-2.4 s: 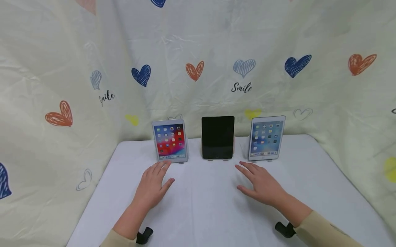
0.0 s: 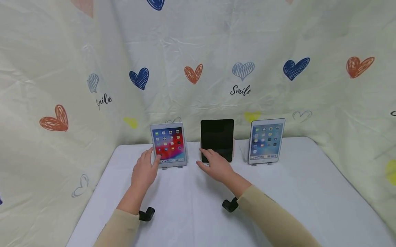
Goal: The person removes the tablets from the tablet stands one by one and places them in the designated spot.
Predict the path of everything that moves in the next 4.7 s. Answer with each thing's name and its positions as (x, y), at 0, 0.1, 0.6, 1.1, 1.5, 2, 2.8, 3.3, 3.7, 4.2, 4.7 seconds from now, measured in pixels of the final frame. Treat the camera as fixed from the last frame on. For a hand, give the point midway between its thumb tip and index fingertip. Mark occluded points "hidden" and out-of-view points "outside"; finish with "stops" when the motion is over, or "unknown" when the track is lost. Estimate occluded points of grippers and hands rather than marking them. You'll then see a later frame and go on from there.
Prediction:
white tablet with red wallpaper: (168, 145) (168, 145) (168, 145) (168, 144) (169, 145) (168, 145) (168, 147) (168, 147) (169, 148) (171, 153) (172, 160)
right hand: (203, 157) (202, 155) (195, 150) (190, 145) (188, 145) (189, 144) (188, 143) (189, 142) (192, 143) (194, 147) (194, 153)

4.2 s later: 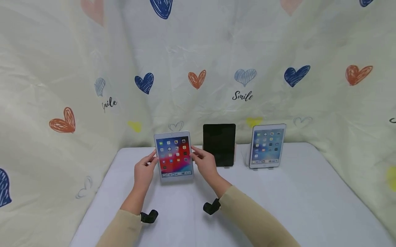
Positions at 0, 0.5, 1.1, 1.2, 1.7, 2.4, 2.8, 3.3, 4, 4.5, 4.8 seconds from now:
white tablet with red wallpaper: (174, 156) (175, 163) (173, 176) (173, 179) (171, 189) (170, 196) stops
left hand: (161, 154) (161, 159) (161, 171) (160, 173) (157, 184) (160, 192) (161, 193) (160, 193) (160, 194) (159, 192) (159, 190)
right hand: (196, 150) (197, 156) (195, 169) (194, 171) (191, 180) (191, 188) (191, 190) (191, 191) (192, 192) (192, 190) (196, 186)

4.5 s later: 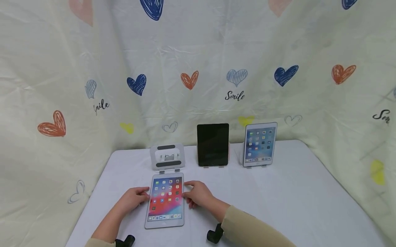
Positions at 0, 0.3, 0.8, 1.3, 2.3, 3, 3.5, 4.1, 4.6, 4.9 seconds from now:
left hand: (154, 194) (154, 192) (165, 184) (180, 178) (194, 166) (201, 152) (203, 142) stops
right hand: (187, 190) (191, 186) (202, 179) (218, 176) (242, 165) (237, 153) (232, 141) stops

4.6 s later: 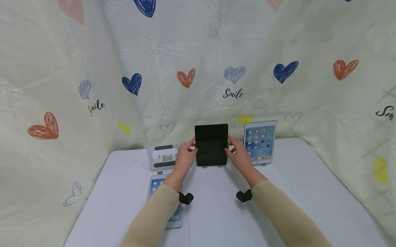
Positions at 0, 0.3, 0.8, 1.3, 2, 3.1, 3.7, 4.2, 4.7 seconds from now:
black tablet with dark screen: (212, 145) (211, 145) (211, 146) (212, 145) (211, 153) (216, 183) (218, 192) stops
left hand: (201, 142) (201, 143) (201, 142) (201, 142) (200, 149) (204, 180) (207, 190) (207, 195) (208, 194)
right hand: (232, 142) (232, 142) (233, 141) (233, 141) (233, 146) (238, 174) (239, 183) stops

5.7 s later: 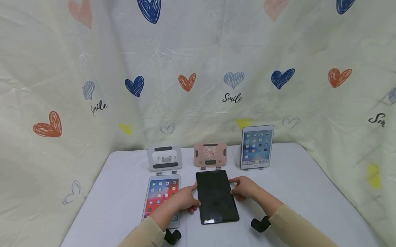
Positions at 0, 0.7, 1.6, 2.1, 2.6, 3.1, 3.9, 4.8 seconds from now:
left hand: (205, 195) (204, 193) (209, 180) (217, 171) (226, 163) (236, 155) (243, 146) (248, 146)
right hand: (236, 188) (237, 186) (247, 175) (257, 169) (268, 164) (277, 155) (279, 145) (278, 143)

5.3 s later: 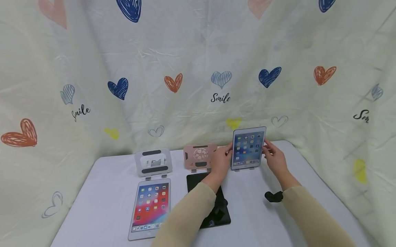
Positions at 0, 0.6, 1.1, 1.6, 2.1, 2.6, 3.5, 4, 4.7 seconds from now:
white tablet with blue wallpaper: (248, 148) (249, 149) (249, 150) (248, 158) (250, 168) (254, 179) (260, 188) (261, 192) (261, 196)
left hand: (238, 146) (239, 147) (239, 147) (236, 152) (237, 162) (240, 173) (247, 185) (247, 192) (247, 196)
right hand: (270, 143) (272, 144) (272, 144) (271, 150) (270, 157) (272, 169) (278, 179) (278, 183) (278, 186)

